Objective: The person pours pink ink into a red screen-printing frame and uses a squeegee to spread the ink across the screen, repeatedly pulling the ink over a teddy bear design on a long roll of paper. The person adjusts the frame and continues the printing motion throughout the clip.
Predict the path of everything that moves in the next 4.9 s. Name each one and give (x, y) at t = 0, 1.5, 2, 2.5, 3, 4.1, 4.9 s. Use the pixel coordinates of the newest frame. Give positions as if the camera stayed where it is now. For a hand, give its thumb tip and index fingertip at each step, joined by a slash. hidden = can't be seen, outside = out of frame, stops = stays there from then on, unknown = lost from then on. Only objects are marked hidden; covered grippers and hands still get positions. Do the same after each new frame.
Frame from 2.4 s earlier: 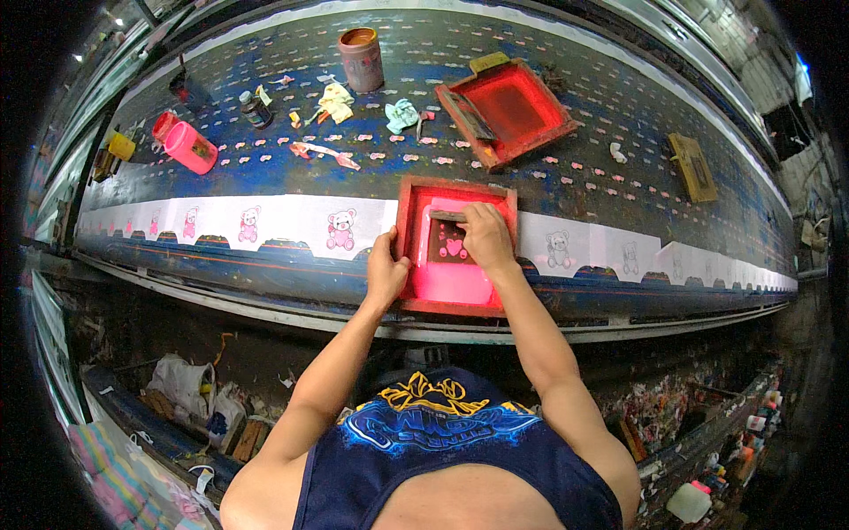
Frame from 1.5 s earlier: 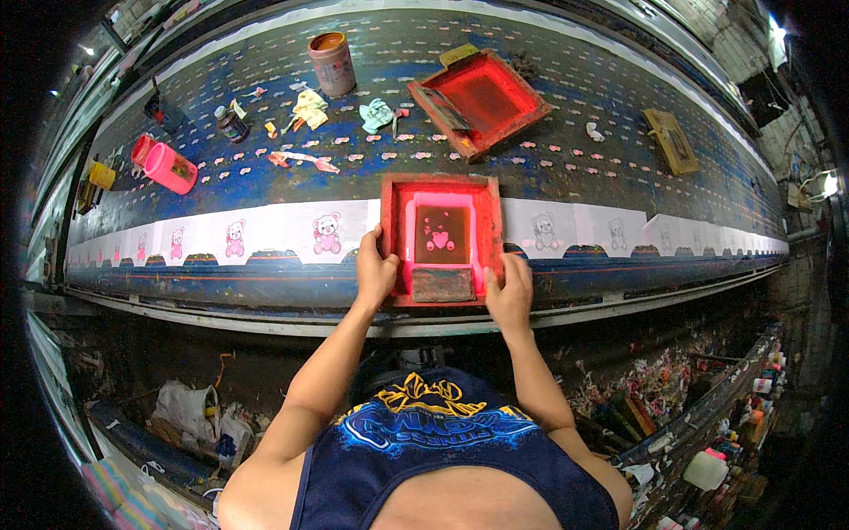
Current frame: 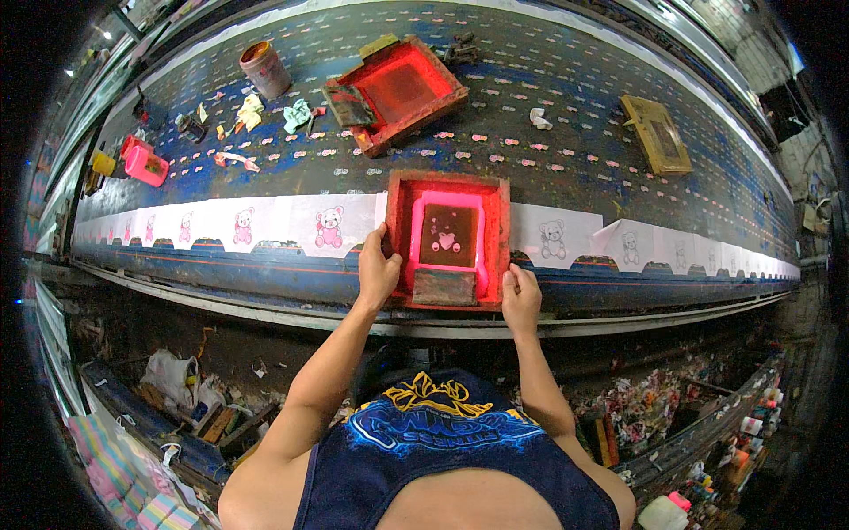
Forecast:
red wooden screen-printing frame: (448, 240) (450, 238) (448, 238) (450, 238) (456, 236) (547, 245) (542, 244)
small wooden squeegee: (444, 286) (451, 253) (460, 197) (454, 285) (471, 284) (471, 284) (514, 264)
left hand: (392, 256)/(381, 226) (393, 254)/(384, 225) (396, 254)/(386, 224) (397, 253)/(386, 224) (399, 250)/(389, 218) (489, 255)/(478, 228) (493, 258)/(483, 229)
right hand: (501, 275)/(512, 263) (459, 263)/(453, 252) (463, 207)/(461, 195) (455, 304)/(453, 283) (500, 277)/(516, 268) (578, 294)/(593, 271) (561, 274)/(555, 263)

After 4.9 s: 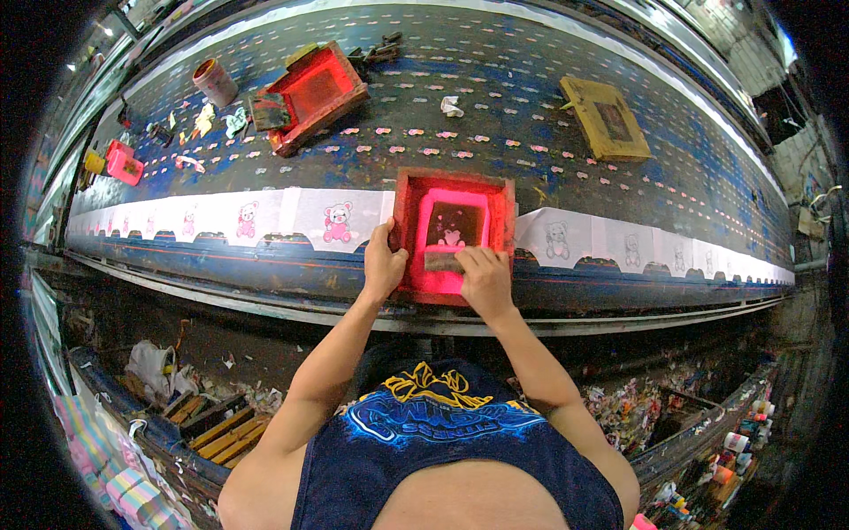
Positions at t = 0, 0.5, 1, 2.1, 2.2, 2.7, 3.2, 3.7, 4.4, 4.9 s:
red wooden screen-printing frame: (454, 236) (455, 237) (453, 236) (548, 242) (547, 242) (541, 242) (545, 242) stops
small wooden squeegee: (452, 261) (461, 196) (452, 281) (543, 287) (543, 287) (542, 288) (542, 277) (543, 236) (542, 273) (502, 279)
left hand: (398, 250)/(390, 221) (400, 251)/(391, 221) (401, 248)/(391, 219) (497, 252)/(486, 223) stops
right hand: (466, 268)/(459, 256) (468, 201)/(466, 190) (460, 297)/(459, 276) (583, 282)/(591, 269) (583, 282)/(589, 269) (565, 308)/(577, 280) (563, 287)/(562, 273) (565, 247)/(563, 236) (563, 283)/(559, 270) (584, 275)/(595, 267)

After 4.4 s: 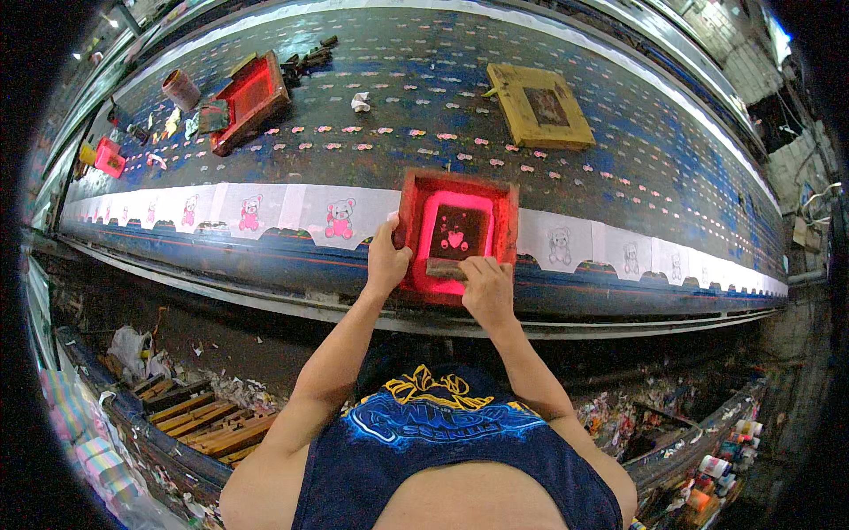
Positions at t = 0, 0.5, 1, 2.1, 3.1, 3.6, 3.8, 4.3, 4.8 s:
red wooden screen-printing frame: (458, 237) (458, 237) (520, 240) (545, 248) (548, 249) (548, 250) (548, 250) (555, 250) (587, 252)
small wooden squeegee: (454, 269) (465, 284) (465, 284) (465, 284) (554, 265) (556, 218) (552, 264) (493, 283) (493, 283)
left hand: (402, 249)/(396, 218) (402, 247)/(395, 217) (464, 249)/(456, 220) (498, 260)/(490, 231) (503, 260)/(495, 231) (504, 261)/(496, 230) (503, 262)/(495, 232) (504, 259)/(496, 230) (540, 258)/(536, 230)
right hand: (468, 280)/(461, 265) (499, 273)/(516, 265) (559, 278)/(569, 272) (570, 305)/(587, 279) (566, 273)/(563, 262) (564, 225)/(565, 215) (564, 272)/(561, 260) (590, 280)/(608, 264) (619, 286)/(623, 277)

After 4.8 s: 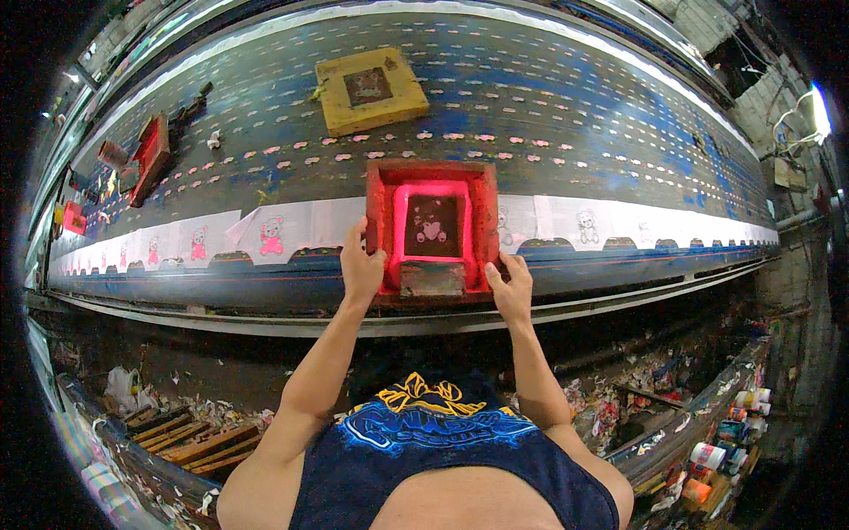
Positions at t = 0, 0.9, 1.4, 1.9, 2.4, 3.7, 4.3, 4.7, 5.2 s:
red wooden screen-printing frame: (432, 231) (491, 233) (488, 234) (489, 234) (490, 233) (493, 233) (576, 236) (575, 233) (570, 231)
small wooden squeegee: (432, 278) (432, 278) (497, 276) (498, 265) (491, 219) (579, 274) stops
left hand: (375, 248)/(363, 218) (439, 250)/(425, 222) (437, 251)/(424, 223) (441, 249)/(428, 222) (442, 252)/(429, 224) (443, 249)/(430, 221) (537, 250)/(525, 223) stops
right hand: (486, 265)/(497, 253) (538, 264)/(545, 252) (507, 302)/(512, 275) (513, 274)/(507, 259) (505, 225)/(499, 215) (542, 258)/(545, 252) (610, 263)/(611, 253) (611, 261)/(612, 250) (593, 283)/(590, 264)

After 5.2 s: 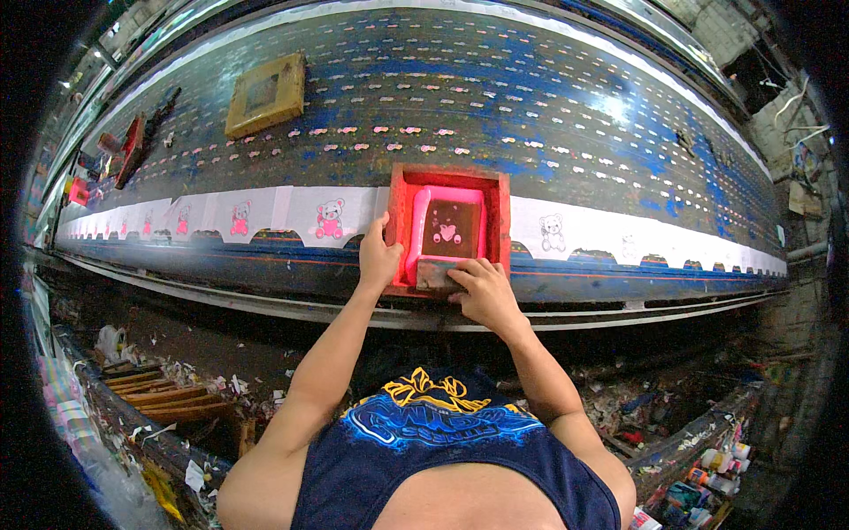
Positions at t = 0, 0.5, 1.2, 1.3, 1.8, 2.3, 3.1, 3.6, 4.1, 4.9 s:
red wooden screen-printing frame: (448, 231) (451, 231) (453, 232) (452, 232) (450, 231) (496, 228) (541, 241) stops
small wooden squeegee: (447, 276) (448, 269) (454, 207) (452, 233) (466, 282) (466, 282) (466, 282) (549, 284) (552, 280) (549, 222)
left hand: (395, 243)/(385, 215) (399, 244)/(387, 214) (401, 246)/(391, 217) (401, 246)/(390, 217) (400, 244)/(389, 216) (440, 242)/(430, 211) (491, 253)/(480, 223) (491, 252)/(482, 222) (495, 250)/(485, 222) (499, 251)/(488, 223)
right hand: (459, 295)/(453, 271) (467, 273)/(458, 260) (468, 215)/(465, 202) (468, 240)/(463, 227) (486, 272)/(504, 252) (540, 268)/(551, 252) (582, 275)/(587, 260) (558, 304)/(561, 278) (568, 283)/(564, 272) (561, 235)/(557, 224)

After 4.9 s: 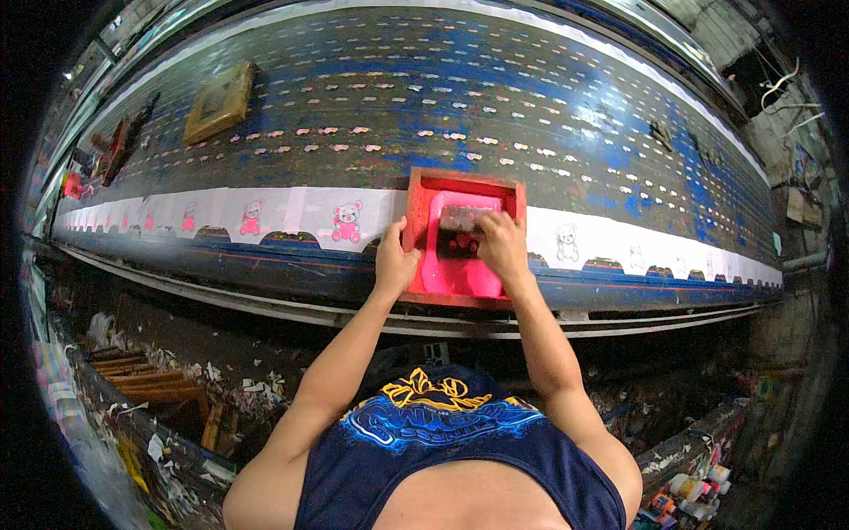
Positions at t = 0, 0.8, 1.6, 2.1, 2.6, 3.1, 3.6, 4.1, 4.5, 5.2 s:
red wooden screen-printing frame: (466, 238) (464, 236) (553, 247) (547, 246) (551, 246) (554, 247) (555, 248) (555, 248) (557, 246) (620, 255)
small wooden squeegee: (467, 219) (558, 290) (558, 290) (558, 290) (557, 277) (555, 239) (554, 222) (554, 289) stops
left hand: (414, 250)/(403, 220) (412, 245)/(402, 215) (502, 256)/(493, 228) (501, 256)/(492, 229) (506, 255)/(497, 226) (509, 256)/(501, 228) (510, 256)/(501, 229) (511, 256)/(502, 228) (510, 253)/(502, 226) (583, 264)/(577, 237)
right hand: (481, 233)/(476, 221) (512, 270)/(521, 262) (592, 282)/(596, 269) (585, 297)/(599, 277) (574, 289)/(572, 273) (573, 249)/(572, 239) (573, 231)/(572, 223) (574, 303)/(579, 282) (597, 277)/(600, 268) (648, 284)/(650, 274)

